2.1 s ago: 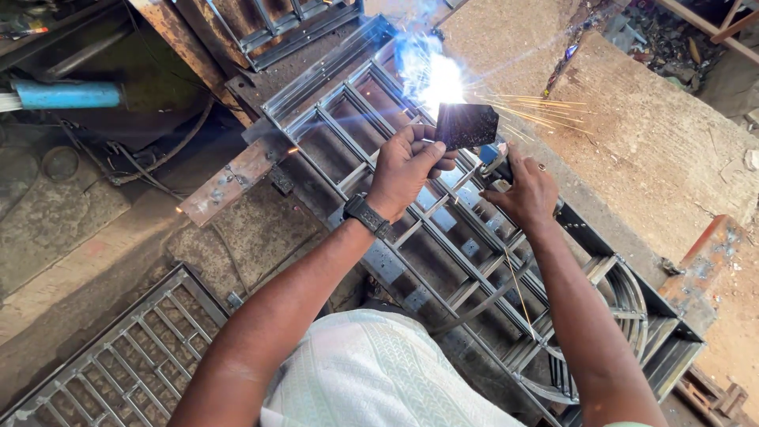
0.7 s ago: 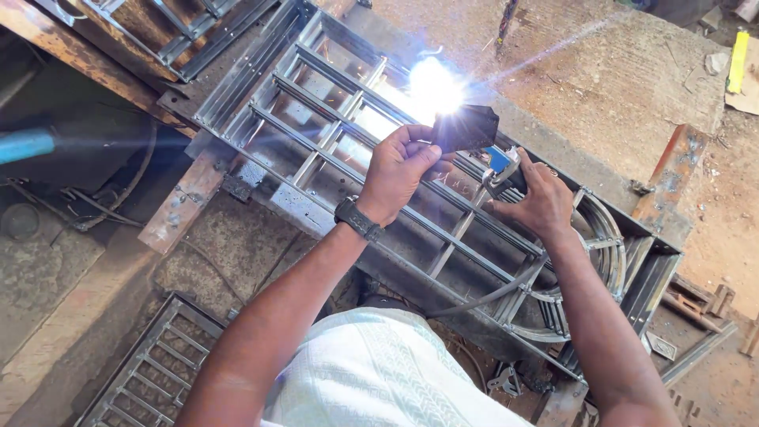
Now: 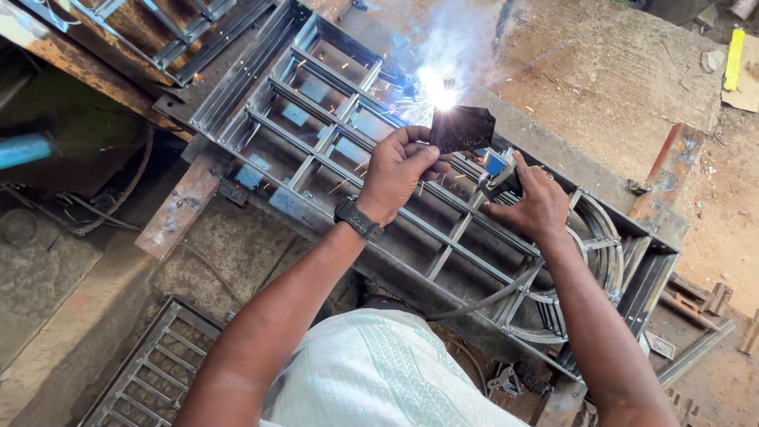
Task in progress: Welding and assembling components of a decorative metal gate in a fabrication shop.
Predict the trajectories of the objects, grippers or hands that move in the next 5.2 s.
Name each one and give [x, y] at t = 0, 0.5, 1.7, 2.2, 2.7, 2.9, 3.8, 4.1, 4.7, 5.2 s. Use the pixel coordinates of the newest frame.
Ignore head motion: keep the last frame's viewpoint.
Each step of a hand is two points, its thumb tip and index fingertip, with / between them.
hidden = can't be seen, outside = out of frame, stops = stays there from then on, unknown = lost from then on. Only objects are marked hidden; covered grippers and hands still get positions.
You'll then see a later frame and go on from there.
dark welding filter glass: [463, 128] [461, 127] [436, 102] [503, 133] [551, 187] [551, 186] [547, 188] [546, 189] [544, 199] [325, 169]
blue and black electrode holder with welding rod: [502, 173] [499, 173] [571, 232] [561, 232] [560, 234] [559, 233] [557, 237] [558, 236] [567, 236] [609, 298]
left hand: [434, 148]/[434, 138] [432, 147]/[432, 137] [423, 130]/[415, 119] [479, 158]/[476, 145] [516, 197]/[520, 186] [516, 197]/[519, 187] [514, 197]/[515, 188] [514, 198]/[516, 189] [505, 207]/[508, 193] [318, 194]/[316, 187]
right hand: [488, 209]/[517, 150] [488, 210]/[517, 153] [541, 259]/[596, 212] [532, 260]/[588, 212] [532, 258]/[585, 214] [531, 259]/[584, 215] [528, 262]/[582, 218] [529, 261]/[583, 218] [540, 257]/[594, 215] [597, 310]/[599, 295]

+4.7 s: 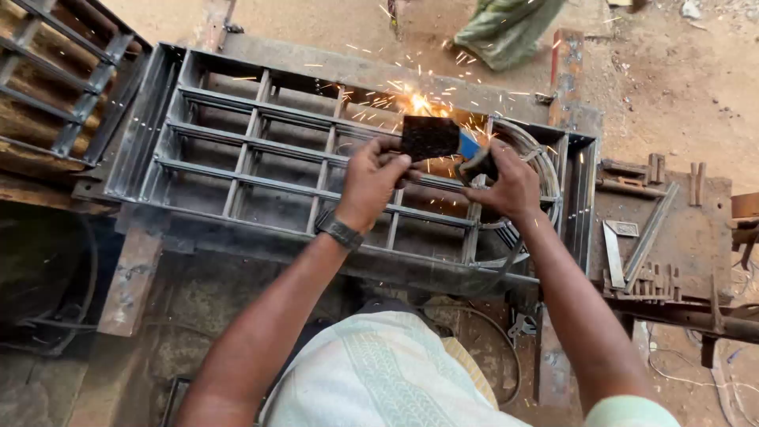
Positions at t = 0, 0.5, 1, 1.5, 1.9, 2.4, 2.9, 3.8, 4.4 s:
dark welding filter glass: [429, 136] [232, 191] [263, 251] [344, 257] [425, 260] [418, 259] [415, 258] [268, 262] [339, 232]
blue and black electrode holder with welding rod: [477, 163] [515, 197] [488, 243] [495, 246] [491, 248] [490, 248] [488, 244] [417, 227] [391, 223]
left hand: [400, 157]/[399, 144] [235, 217]/[231, 211] [260, 275]/[256, 271] [345, 285]/[337, 281] [411, 287]/[404, 277] [408, 286]/[402, 277] [406, 286]/[400, 277] [283, 283]/[275, 284] [332, 261]/[325, 254]
right hand: [464, 191]/[490, 135] [507, 211]/[512, 199] [490, 247]/[494, 235] [499, 270]/[495, 233] [498, 276]/[492, 231] [499, 279]/[489, 233] [499, 277]/[491, 232] [412, 241]/[408, 229] [385, 238]/[386, 228]

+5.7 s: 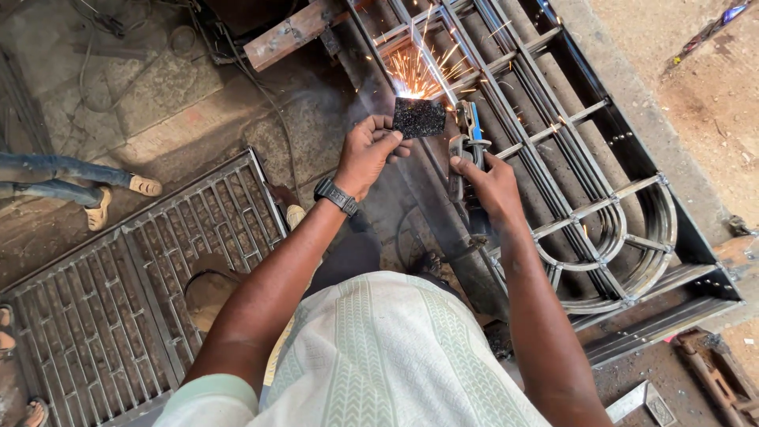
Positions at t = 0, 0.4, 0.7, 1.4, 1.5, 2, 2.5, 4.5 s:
dark welding filter glass: [419, 117] [412, 113] [403, 95] [332, 5] [363, 20] [377, 39] [376, 39] hidden
blue and black electrode holder with welding rod: [471, 158] [463, 155] [456, 136] [413, 62] [411, 68] [413, 74] [415, 79] outside
left hand: [397, 132]/[398, 126] [390, 126]/[393, 121] [380, 107]/[381, 102] [316, 28]/[313, 22] [334, 37]/[334, 30] [351, 53]/[354, 47] [352, 54]/[354, 48] [314, 6]/[314, 16]
right hand: [456, 161]/[460, 163] [448, 159]/[455, 163] [440, 134]/[447, 143] [394, 61]/[406, 74] [393, 66]/[408, 77] [394, 76]/[409, 86] [397, 73]/[412, 83] outside

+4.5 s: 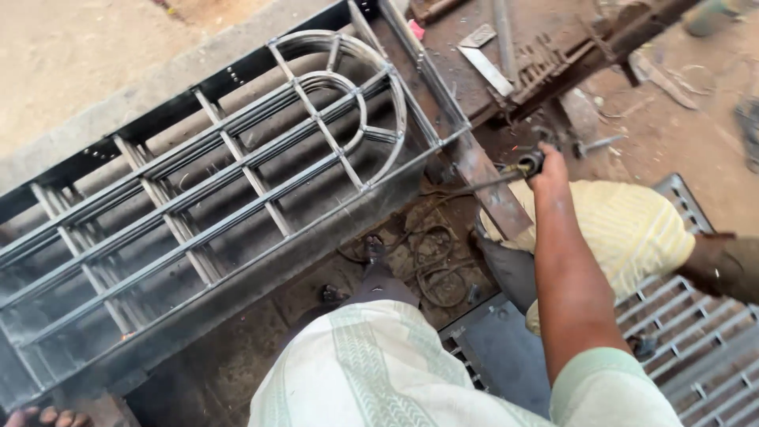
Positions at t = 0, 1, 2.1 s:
blue and black electrode holder with welding rod: [530, 164] [496, 153] hidden
left hand: [11, 402]/[27, 398] [116, 367]/[115, 368] [81, 369]/[51, 372]
right hand: [546, 136]/[543, 137] [527, 152]/[513, 162] [418, 191]/[424, 174]

